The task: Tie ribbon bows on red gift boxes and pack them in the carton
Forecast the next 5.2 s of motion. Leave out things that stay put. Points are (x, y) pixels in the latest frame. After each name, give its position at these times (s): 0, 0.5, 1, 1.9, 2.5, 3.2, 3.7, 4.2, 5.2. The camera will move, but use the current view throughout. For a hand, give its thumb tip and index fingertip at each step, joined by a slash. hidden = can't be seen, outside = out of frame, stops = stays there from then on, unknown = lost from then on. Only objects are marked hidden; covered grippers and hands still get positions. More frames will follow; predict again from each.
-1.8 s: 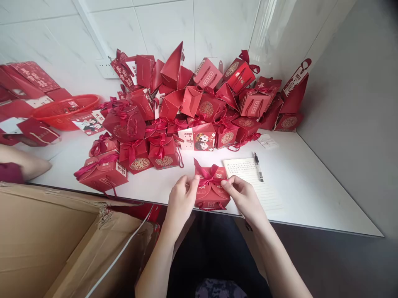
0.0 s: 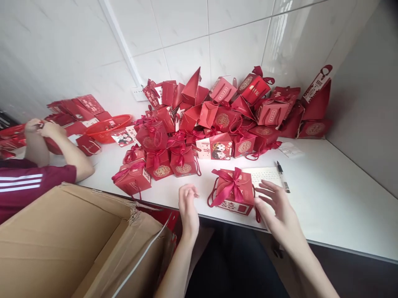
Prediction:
red gift box with ribbon bow and cord handles: (234, 191) (236, 188) (234, 183) (255, 174) stops
black and clear pen: (282, 176) (282, 176) (282, 176) (286, 161) (270, 154) stops
lined paper notebook: (269, 190) (269, 190) (269, 190) (296, 193) (290, 180) stops
left hand: (191, 190)/(195, 189) (206, 194)/(206, 187) (221, 195)/(218, 193) (253, 154)/(254, 159) (249, 157)/(251, 159) (254, 166)/(253, 168) stops
right hand: (255, 198)/(261, 184) (253, 195)/(264, 176) (241, 198)/(247, 167) (293, 163)/(288, 166) (266, 158)/(272, 172) (268, 175)/(289, 185) (270, 177)/(286, 186) (271, 180)/(286, 191) (242, 185)/(239, 206)

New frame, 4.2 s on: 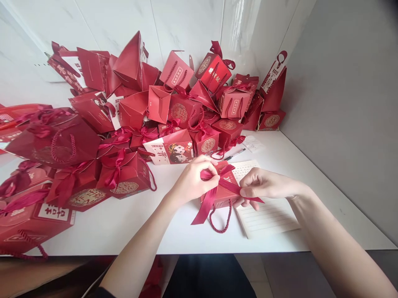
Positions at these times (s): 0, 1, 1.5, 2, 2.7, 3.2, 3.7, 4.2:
left hand: (217, 177)/(215, 181) (219, 177)/(216, 179) (220, 176)/(217, 179) (220, 176)/(218, 179) (221, 177)/(218, 180) (221, 177)/(219, 180) (203, 158)/(194, 171) (205, 165)/(197, 175)
right hand: (237, 195)/(253, 206) (201, 213)/(200, 242) (245, 175)/(249, 192) (245, 207)/(253, 220) (246, 219)/(249, 228) (258, 252)/(221, 237) (234, 152)/(247, 173) (229, 157)/(239, 174)

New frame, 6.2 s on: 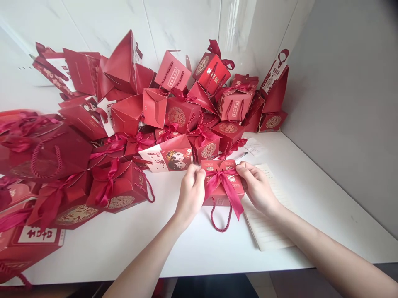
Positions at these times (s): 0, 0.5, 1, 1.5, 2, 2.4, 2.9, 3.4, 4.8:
red gift box with ribbon bow and cord handles: (221, 182) (222, 181) (219, 183) (217, 191) (219, 209) (203, 240) (203, 248) (208, 268) (203, 285)
left hand: (201, 169)/(201, 178) (201, 170)/(200, 178) (203, 170)/(197, 179) (199, 177)/(200, 184) (198, 193)/(201, 205) (174, 213)/(175, 224) (173, 268)/(177, 271) (188, 229)/(194, 223) (184, 250)/(184, 241)
right hand: (236, 163)/(243, 178) (236, 164)/(245, 177) (235, 170)/(245, 179) (243, 178)/(244, 185) (228, 215)/(231, 185) (230, 259)/(233, 208) (204, 266)/(180, 263) outside outside

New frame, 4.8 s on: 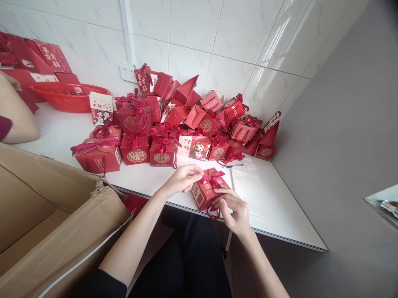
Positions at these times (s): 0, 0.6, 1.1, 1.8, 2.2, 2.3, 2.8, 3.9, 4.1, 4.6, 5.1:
red gift box with ribbon bow and cord handles: (210, 190) (208, 190) (208, 189) (205, 190) (205, 189) (205, 190) (209, 189) (204, 193) (208, 190) (216, 190) (218, 193)
left hand: (204, 176)/(202, 177) (205, 178)/(204, 178) (207, 181)/(203, 179) (208, 172)/(203, 172) (206, 173)/(201, 173) (206, 173)/(201, 173) (205, 174)/(204, 176) (195, 178)/(188, 185) (207, 191)/(203, 196) (234, 224)/(235, 231) (226, 228)/(231, 234)
right hand: (221, 200)/(214, 212) (220, 199)/(214, 212) (221, 200)/(217, 209) (206, 179)/(206, 176) (207, 180)/(207, 183) (206, 180)/(207, 183) (225, 192)/(228, 167) (213, 209)/(216, 174) (213, 209)/(226, 174) (214, 218)/(252, 179) (217, 220)/(257, 183)

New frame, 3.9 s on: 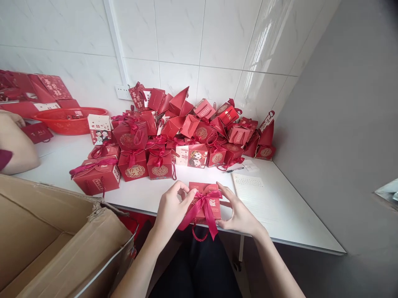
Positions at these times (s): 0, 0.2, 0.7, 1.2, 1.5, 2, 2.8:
red gift box with ribbon bow and cord handles: (204, 204) (206, 201) (212, 201) (214, 204) (217, 206) (236, 186) (216, 200)
left hand: (193, 189)/(187, 197) (204, 203)/(200, 209) (231, 239)/(232, 248) (224, 244)/(226, 252) (196, 212)/(192, 216) (217, 209)/(217, 183) (204, 197)/(201, 185)
right hand: (215, 220)/(215, 182) (214, 220)/(224, 182) (214, 232)/(248, 186) (217, 234)/(253, 191) (222, 231)/(248, 188) (246, 192)/(224, 188) (219, 222)/(233, 195)

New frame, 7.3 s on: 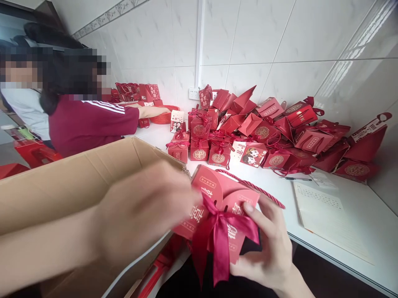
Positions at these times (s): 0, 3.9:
red gift box with ribbon bow and cord handles: (218, 215) (152, 177)
right hand: (220, 243)/(247, 202) (184, 172)/(175, 170)

